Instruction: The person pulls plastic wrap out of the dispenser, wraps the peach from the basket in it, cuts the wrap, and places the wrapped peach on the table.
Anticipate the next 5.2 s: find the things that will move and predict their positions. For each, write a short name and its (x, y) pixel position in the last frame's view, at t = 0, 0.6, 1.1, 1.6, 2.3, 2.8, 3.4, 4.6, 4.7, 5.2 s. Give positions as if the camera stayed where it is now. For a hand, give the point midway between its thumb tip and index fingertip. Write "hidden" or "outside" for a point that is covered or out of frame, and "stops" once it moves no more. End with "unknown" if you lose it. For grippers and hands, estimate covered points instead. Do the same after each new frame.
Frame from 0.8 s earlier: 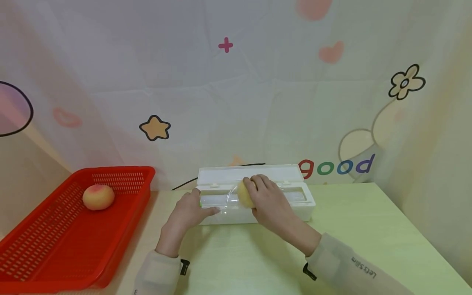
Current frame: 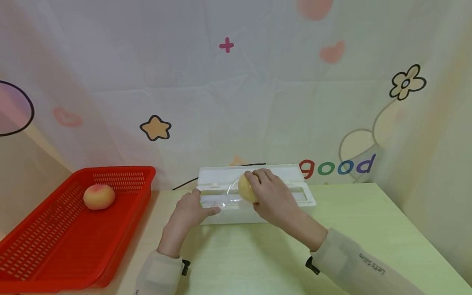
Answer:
yellow-pink peach: (250, 188) (251, 184) (253, 183) (255, 183) (256, 185) (259, 186) (262, 188) (266, 203) (266, 209) (262, 236)
clear plastic wrap: (230, 194) (231, 192) (230, 192) (231, 198) (231, 202) (233, 204) (236, 207) (236, 225) (236, 232) (235, 240)
right hand: (252, 185) (253, 182) (253, 183) (255, 183) (257, 184) (259, 186) (262, 188) (262, 203) (263, 209) (260, 231)

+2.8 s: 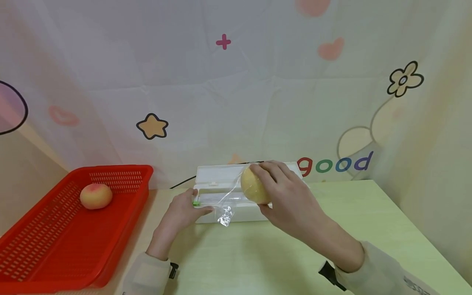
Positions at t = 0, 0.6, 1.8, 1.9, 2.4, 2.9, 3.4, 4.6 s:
yellow-pink peach: (257, 184) (259, 187) (263, 201) (263, 208) (259, 234) (258, 245) (257, 242) (255, 230)
clear plastic wrap: (230, 202) (233, 205) (234, 224) (234, 231) (232, 238) (237, 231) (237, 243) (252, 224)
left hand: (208, 197) (208, 197) (207, 197) (206, 197) (204, 198) (214, 194) (231, 242) (252, 229)
right hand: (256, 184) (259, 186) (260, 201) (260, 207) (258, 229) (255, 239) (253, 239) (254, 221)

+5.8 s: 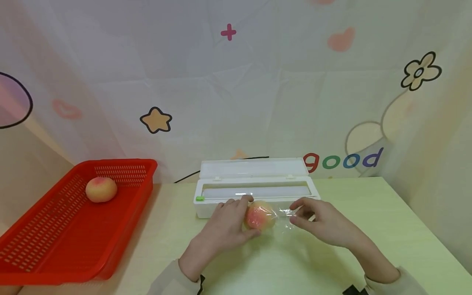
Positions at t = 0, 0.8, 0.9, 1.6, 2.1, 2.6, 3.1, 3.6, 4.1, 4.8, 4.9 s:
yellow-pink peach: (260, 216) (258, 214) (258, 214) (259, 209) (254, 206) (254, 200) (255, 194) (254, 190) stops
clear plastic wrap: (281, 215) (284, 213) (285, 213) (273, 209) (243, 199) (234, 202) (235, 197) (230, 196) stops
left hand: (257, 212) (255, 207) (255, 206) (256, 202) (254, 193) (230, 178) (229, 189) (221, 190) (202, 184) (214, 192) (214, 192)
right hand: (287, 210) (298, 213) (300, 213) (270, 206) (254, 207) (253, 200) (255, 193) (253, 188) stops

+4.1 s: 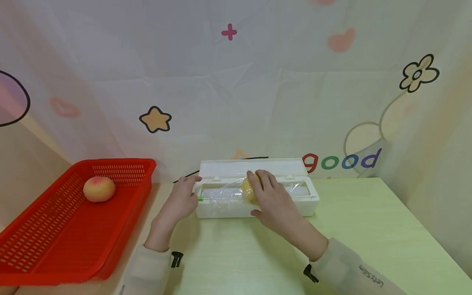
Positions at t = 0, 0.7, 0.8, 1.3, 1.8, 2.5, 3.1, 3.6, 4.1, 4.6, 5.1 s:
yellow-pink peach: (253, 190) (252, 189) (252, 188) (251, 187) (251, 182) (251, 175) (252, 174) (253, 172) (254, 169) stops
clear plastic wrap: (229, 194) (228, 193) (228, 193) (228, 193) (228, 190) (228, 183) (228, 180) stops
left hand: (201, 184) (213, 192) stops
right hand: (252, 191) (253, 190) (253, 189) (252, 188) (253, 181) (252, 175) (253, 173) (254, 171) stops

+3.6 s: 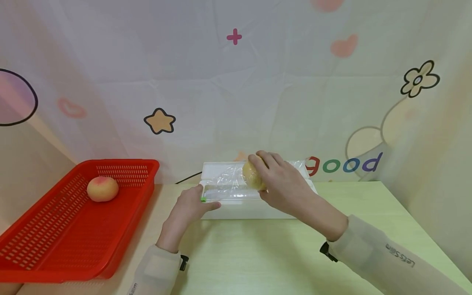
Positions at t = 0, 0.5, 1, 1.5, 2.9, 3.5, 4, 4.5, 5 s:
yellow-pink peach: (255, 174) (257, 171) (258, 172) (260, 171) (266, 215) (263, 232) (258, 231) (259, 232) (265, 220)
clear plastic wrap: (231, 179) (231, 178) (230, 177) (230, 179) (232, 217) (232, 234) (233, 230) (232, 231) (232, 217)
right hand: (257, 173) (257, 172) (257, 172) (259, 171) (263, 212) (261, 229) (259, 227) (257, 226) (262, 217)

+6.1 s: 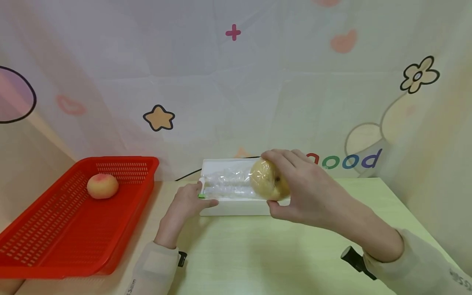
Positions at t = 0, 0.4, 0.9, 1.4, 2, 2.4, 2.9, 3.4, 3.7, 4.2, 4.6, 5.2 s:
yellow-pink peach: (269, 179) (271, 180) (267, 225) (260, 245) (258, 241) stops
clear plastic wrap: (231, 179) (231, 180) (230, 221) (235, 231) (234, 236) (234, 237) stops
green slide cutter: (201, 196) (201, 196) (201, 196) (201, 196) (201, 196) (201, 196) (201, 196) (201, 196) hidden hidden hidden (213, 195)
right hand: (266, 179) (268, 181) (263, 220) (260, 242) (259, 232) (253, 225) (230, 201) (215, 197) (212, 200) (214, 201) (213, 201) (222, 201)

